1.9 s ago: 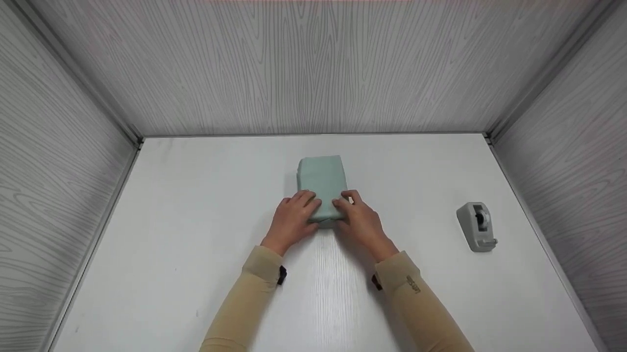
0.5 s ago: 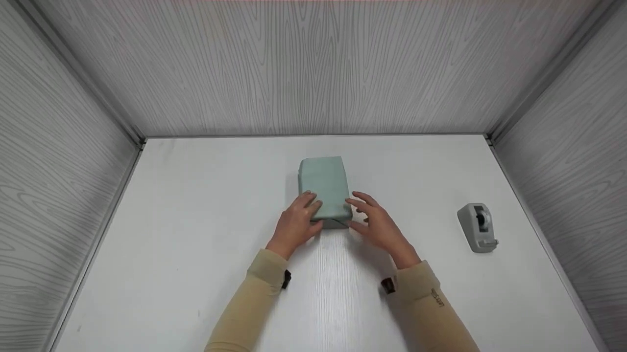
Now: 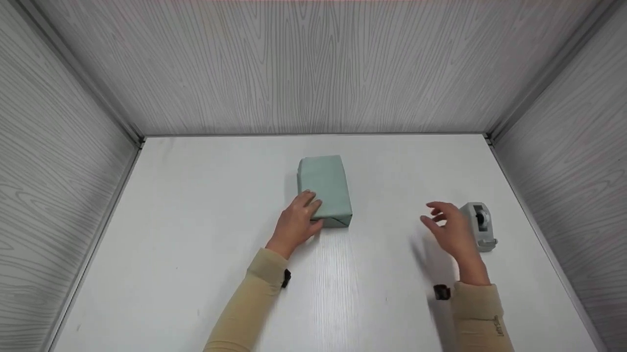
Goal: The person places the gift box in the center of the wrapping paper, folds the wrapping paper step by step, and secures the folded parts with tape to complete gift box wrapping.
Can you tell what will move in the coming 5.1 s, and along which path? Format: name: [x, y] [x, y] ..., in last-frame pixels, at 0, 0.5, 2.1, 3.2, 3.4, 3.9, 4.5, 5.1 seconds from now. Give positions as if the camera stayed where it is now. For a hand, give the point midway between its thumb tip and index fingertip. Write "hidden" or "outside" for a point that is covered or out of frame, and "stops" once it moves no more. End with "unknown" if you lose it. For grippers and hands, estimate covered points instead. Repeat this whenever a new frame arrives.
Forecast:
right hand: [419, 207] [472, 214] [485, 229] unknown

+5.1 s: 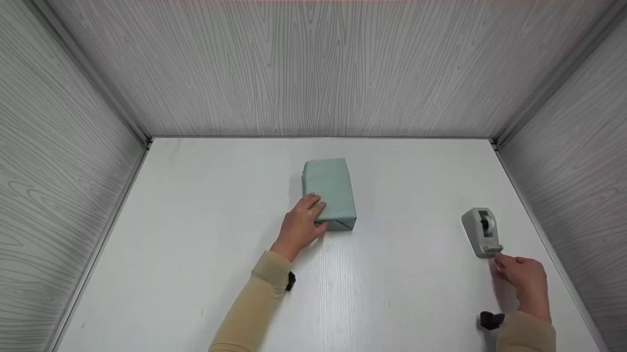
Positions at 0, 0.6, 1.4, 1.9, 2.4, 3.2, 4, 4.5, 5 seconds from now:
piece of clear tape: [496, 255] [495, 255] [429, 257] [387, 259] [339, 244] [333, 229] [333, 222] stops
right hand: [494, 255] [498, 255] [462, 249] [380, 248] [335, 235] [328, 223] stops

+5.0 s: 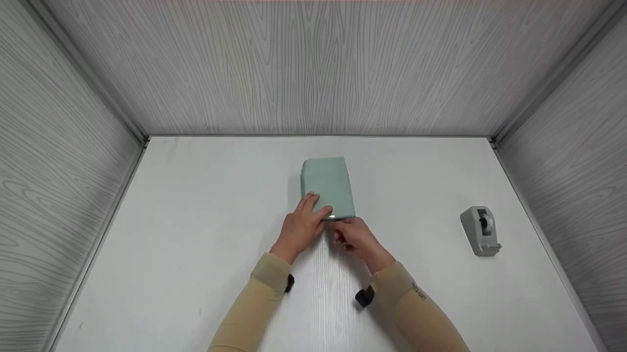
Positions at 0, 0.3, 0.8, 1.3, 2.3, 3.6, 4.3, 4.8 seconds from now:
gift box wrapped in mint-green paper: [327, 193] [328, 193] [328, 192] [327, 192] [327, 193] [334, 207] stops
left hand: [324, 209] [325, 209] [325, 209] [324, 211] [303, 188] [306, 205] stops
right hand: [328, 225] [328, 225] [328, 225] [331, 230] [344, 183] [352, 204] stops

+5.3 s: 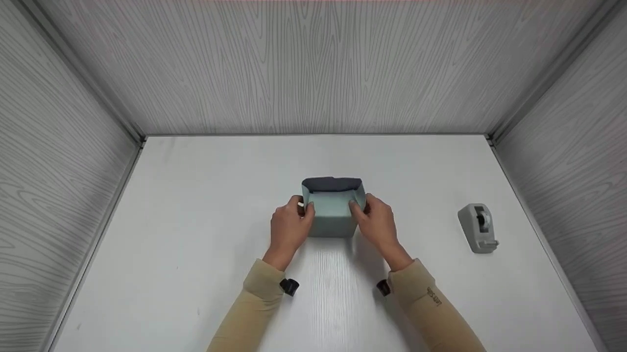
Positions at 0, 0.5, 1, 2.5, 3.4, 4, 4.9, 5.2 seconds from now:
right hand: [350, 201] [355, 198] [355, 188] [350, 186] [350, 188] [351, 188] [355, 193] [353, 193]

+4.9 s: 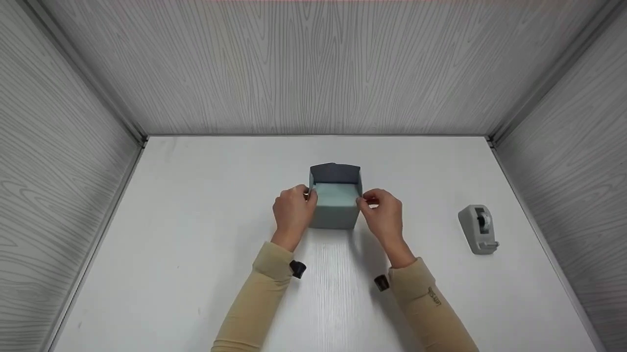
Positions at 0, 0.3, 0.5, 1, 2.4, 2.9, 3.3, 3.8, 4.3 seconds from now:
right hand: [356, 193] [354, 193] [352, 193] [352, 192] [349, 200] [349, 200] [347, 200] [343, 195] [332, 195]

